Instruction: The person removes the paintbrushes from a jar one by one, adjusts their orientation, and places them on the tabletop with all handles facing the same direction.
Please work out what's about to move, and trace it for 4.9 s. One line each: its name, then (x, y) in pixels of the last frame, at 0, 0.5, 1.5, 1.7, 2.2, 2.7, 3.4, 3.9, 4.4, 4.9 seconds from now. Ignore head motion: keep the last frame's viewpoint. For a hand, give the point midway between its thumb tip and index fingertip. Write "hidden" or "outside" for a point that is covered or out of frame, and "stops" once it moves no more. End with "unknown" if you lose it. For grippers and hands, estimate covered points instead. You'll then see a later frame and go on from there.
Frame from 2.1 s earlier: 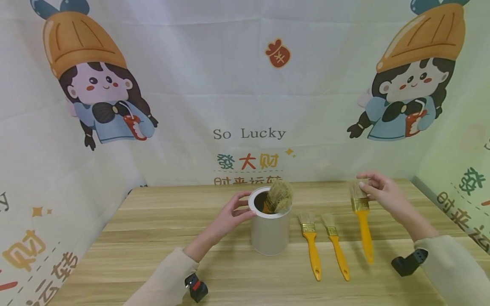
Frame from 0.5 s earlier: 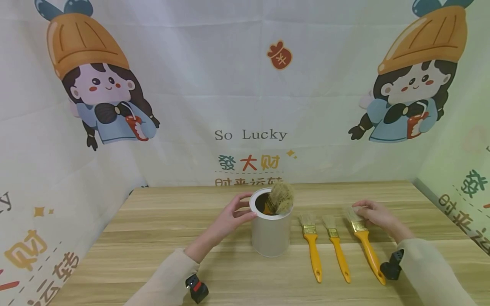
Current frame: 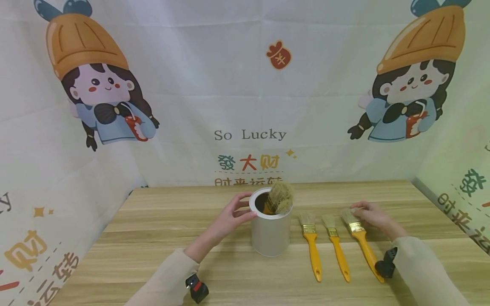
medium paintbrush with yellow handle: (364, 244) (362, 243) (354, 225) stops
right hand: (337, 206) (339, 207) (333, 202) (327, 201) (315, 197) (301, 194) (279, 189) (270, 184) (268, 188) (269, 192)

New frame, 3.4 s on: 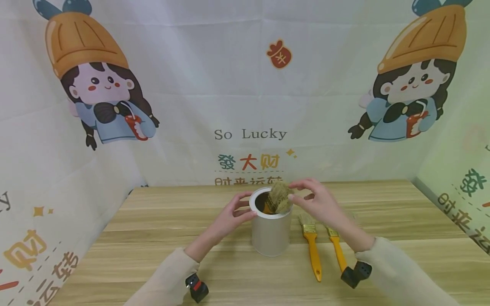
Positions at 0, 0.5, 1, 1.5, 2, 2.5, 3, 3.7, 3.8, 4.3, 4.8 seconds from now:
wide paintbrush with yellow handle: (273, 201) (273, 201) (272, 201) (272, 201) (271, 201) (270, 200) (270, 202) (271, 198) (272, 199) (275, 194) (279, 193)
right hand: (279, 188) (271, 184) (268, 188) (270, 191) (269, 189) (268, 192) (267, 191) (276, 177) (277, 175) (283, 171) (291, 171)

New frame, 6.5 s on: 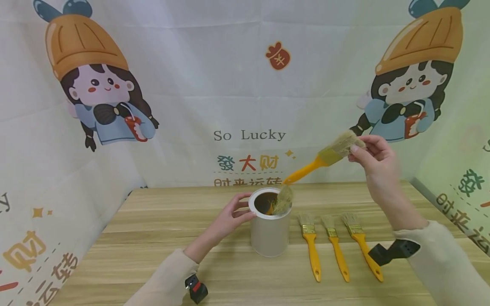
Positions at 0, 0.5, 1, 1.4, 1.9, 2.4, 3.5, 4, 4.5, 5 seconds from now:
wide paintbrush with yellow handle: (318, 162) (336, 159) (350, 169) (362, 177) (387, 203) (391, 221) (388, 242) stops
right hand: (340, 144) (356, 145) (366, 148) (370, 149) (367, 162) (360, 181) (358, 205) (358, 208) (363, 208) (357, 194)

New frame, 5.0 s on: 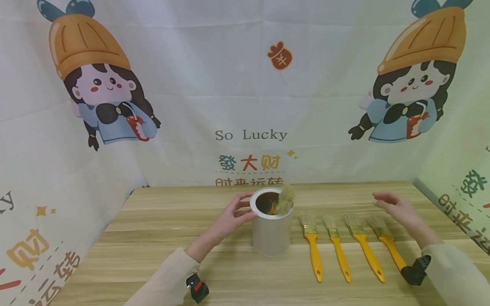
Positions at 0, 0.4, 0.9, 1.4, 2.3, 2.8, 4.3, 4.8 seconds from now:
wide paintbrush with yellow handle: (280, 204) (280, 204) (280, 204) (280, 204) (279, 205) (279, 204) (282, 195) (291, 186)
right hand: (359, 194) (339, 188) (317, 188) (299, 188) (278, 188) (278, 190) (287, 171) (299, 159)

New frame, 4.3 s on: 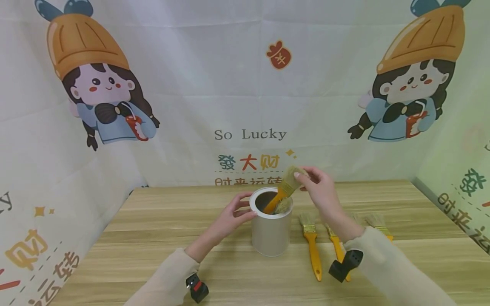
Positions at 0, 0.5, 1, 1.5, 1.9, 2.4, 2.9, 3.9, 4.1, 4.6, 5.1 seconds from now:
wide paintbrush with yellow handle: (281, 195) (290, 185) (304, 173) (329, 170) (344, 180) (360, 194) (370, 202) (401, 218) (408, 222) (423, 234) (424, 240)
right hand: (286, 170) (298, 158) (316, 148) (339, 146) (349, 151) (352, 161) (356, 166) (371, 178) (377, 180) (386, 191) (384, 200)

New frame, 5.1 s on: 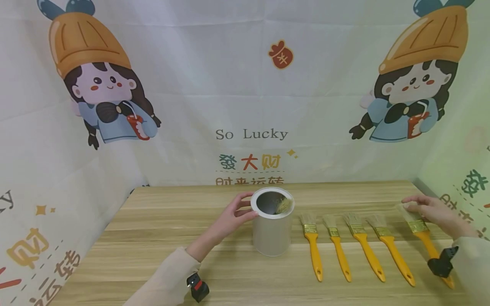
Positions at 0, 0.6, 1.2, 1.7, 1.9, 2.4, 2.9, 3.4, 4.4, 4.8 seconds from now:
wide paintbrush with yellow handle: (426, 241) (419, 245) stops

